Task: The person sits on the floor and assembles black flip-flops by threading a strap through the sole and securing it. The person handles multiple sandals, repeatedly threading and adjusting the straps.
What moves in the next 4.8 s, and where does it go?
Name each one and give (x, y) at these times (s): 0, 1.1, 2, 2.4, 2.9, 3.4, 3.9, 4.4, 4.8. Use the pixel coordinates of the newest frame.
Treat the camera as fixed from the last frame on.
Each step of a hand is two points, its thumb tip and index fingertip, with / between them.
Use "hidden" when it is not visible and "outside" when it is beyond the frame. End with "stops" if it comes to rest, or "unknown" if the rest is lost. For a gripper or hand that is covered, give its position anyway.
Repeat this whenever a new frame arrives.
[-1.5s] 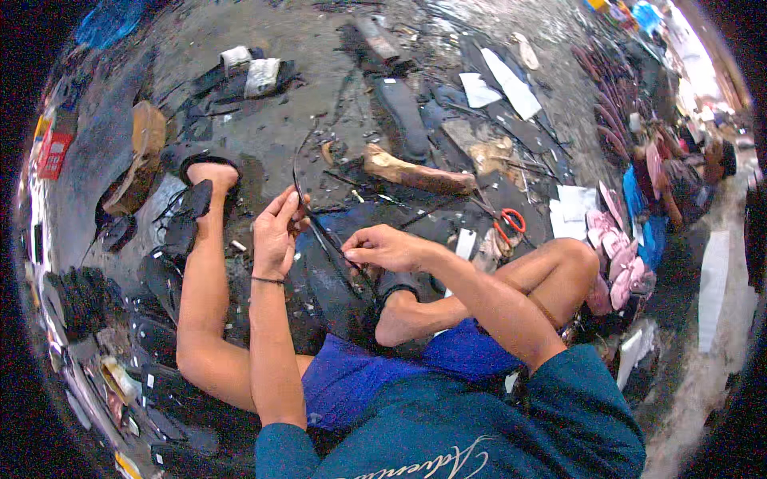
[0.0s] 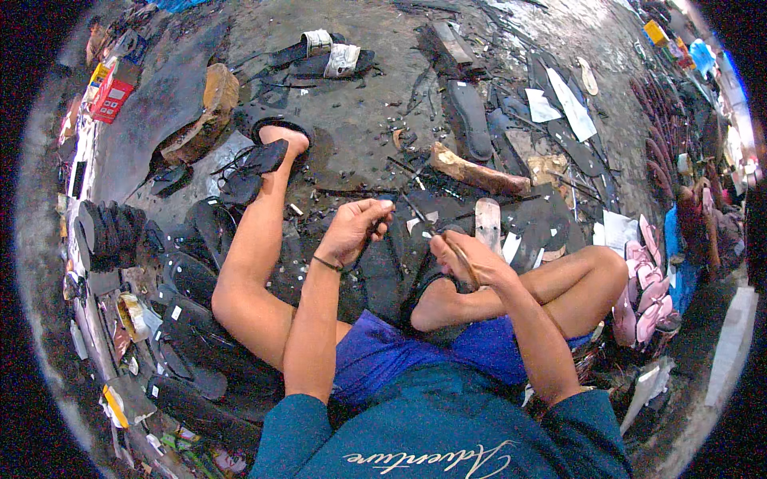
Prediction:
black flip-flop strap: (391, 228) (366, 228) (344, 256) (361, 267) (413, 248) (396, 277) (392, 283) (392, 293) (393, 292)
orange-handled scissors: (436, 235) (438, 225) (495, 208) stops
left hand: (386, 204)/(390, 212) (359, 216)/(364, 211) (301, 223)/(297, 209) (318, 240)/(311, 224) (386, 294)/(368, 262) (363, 263)/(349, 245) (365, 261)/(350, 253) (364, 263)/(356, 262) (367, 262)/(358, 247)
right hand: (432, 235)/(444, 256) (430, 234)/(450, 239) (346, 207)/(342, 200) (397, 238)/(397, 228) (415, 241)/(411, 243) (412, 279)/(408, 273) (401, 286)/(393, 273) (398, 292)/(389, 284) (399, 293)/(390, 285)

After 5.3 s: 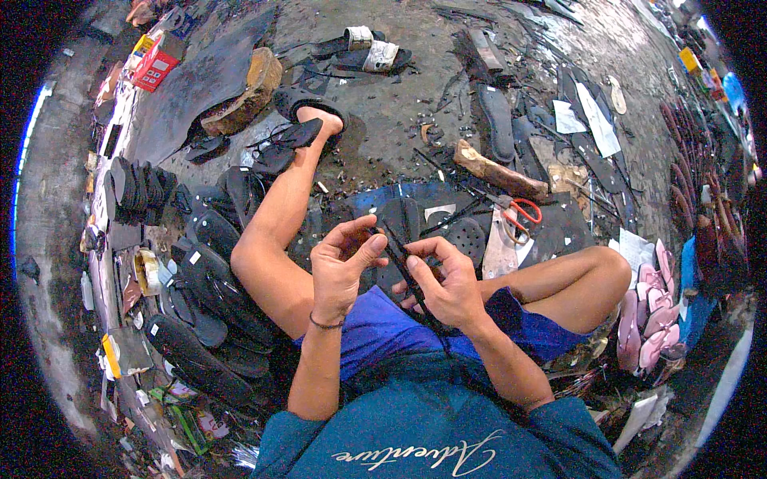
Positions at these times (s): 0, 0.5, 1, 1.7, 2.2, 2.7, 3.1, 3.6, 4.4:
black flip-flop sole: (400, 225) (400, 225) (400, 225) (400, 225) (400, 225) (390, 206) (429, 222) (389, 270) (338, 284)
black flip-flop strap: (405, 266) (410, 238) (386, 242) (393, 257) (411, 257) (431, 257) (408, 239) (400, 278) (431, 277)
left hand: (380, 237)/(376, 221) (411, 306)/(420, 296) (350, 216)/(345, 194) (373, 242)/(368, 224) (397, 212)/(389, 197) (378, 219)/(358, 201) (390, 250)/(365, 213) (383, 297)/(375, 273) (399, 297)/(397, 272)
right hand: (410, 257)/(405, 250) (424, 222)/(413, 219) (410, 271)/(404, 266) (404, 267)/(399, 251) (445, 320)/(436, 303) (430, 265)/(429, 249) (411, 244)/(414, 236) (397, 282)/(404, 272) (417, 278)/(420, 269)

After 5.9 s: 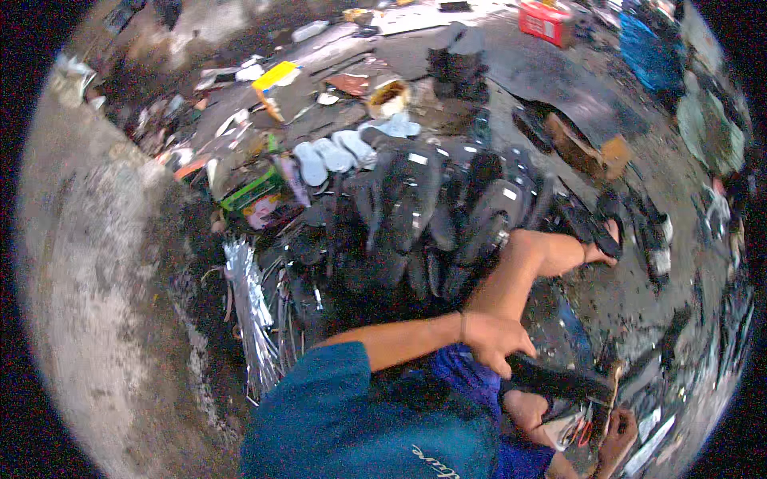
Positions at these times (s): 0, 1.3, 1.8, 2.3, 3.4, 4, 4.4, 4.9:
black flip-flop sole: (556, 381) (630, 340) (612, 335) (603, 346) (560, 374) (557, 378) (549, 383) (552, 388)
black flip-flop strap: (609, 401) (618, 330) (601, 338) (593, 347) (576, 398) (535, 399) (528, 398) (528, 398)
left hand: (503, 378)/(528, 362) (560, 370)/(570, 349) (546, 373)/(557, 354) (546, 373)/(555, 357) (505, 361)/(520, 338) (535, 386)/(542, 375) (525, 388)/(545, 374) (533, 387)/(557, 368)
right hand: (617, 412)/(618, 412) (577, 375)/(578, 379) (559, 378)/(567, 375) (552, 381)/(558, 380) (608, 405)/(609, 398) (540, 395)/(551, 392) (530, 395)/(542, 393) (531, 394)/(541, 390)

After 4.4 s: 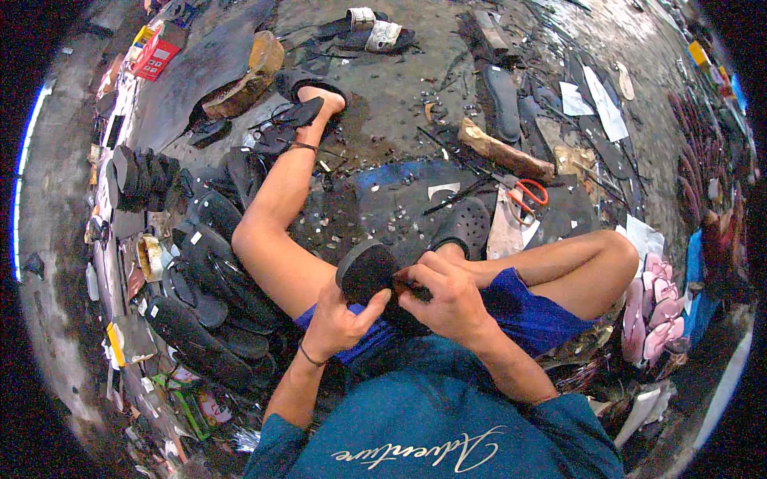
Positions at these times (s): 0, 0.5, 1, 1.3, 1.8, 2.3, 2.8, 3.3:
black flip-flop sole: (376, 281) (386, 279) (390, 282) (386, 278) (426, 246) (394, 218) (343, 201) (243, 160)
black flip-flop strap: (411, 287) (416, 283) (421, 274) (416, 271) (434, 212) (387, 190) (332, 175) (248, 151)
left hand: (386, 296)/(381, 267) (389, 287)/(377, 253) (392, 295)/(387, 268) (389, 294)/(382, 259) (410, 303)/(414, 283) (410, 246)/(384, 216) (358, 212)/(340, 191) (248, 159)/(208, 146)
right hand: (401, 291)/(406, 275) (405, 284)/(407, 272) (403, 277)/(411, 268) (403, 286)/(412, 258) (421, 201)/(428, 175) (421, 191)/(414, 182) (390, 218)/(377, 217) (482, 114)/(497, 105)

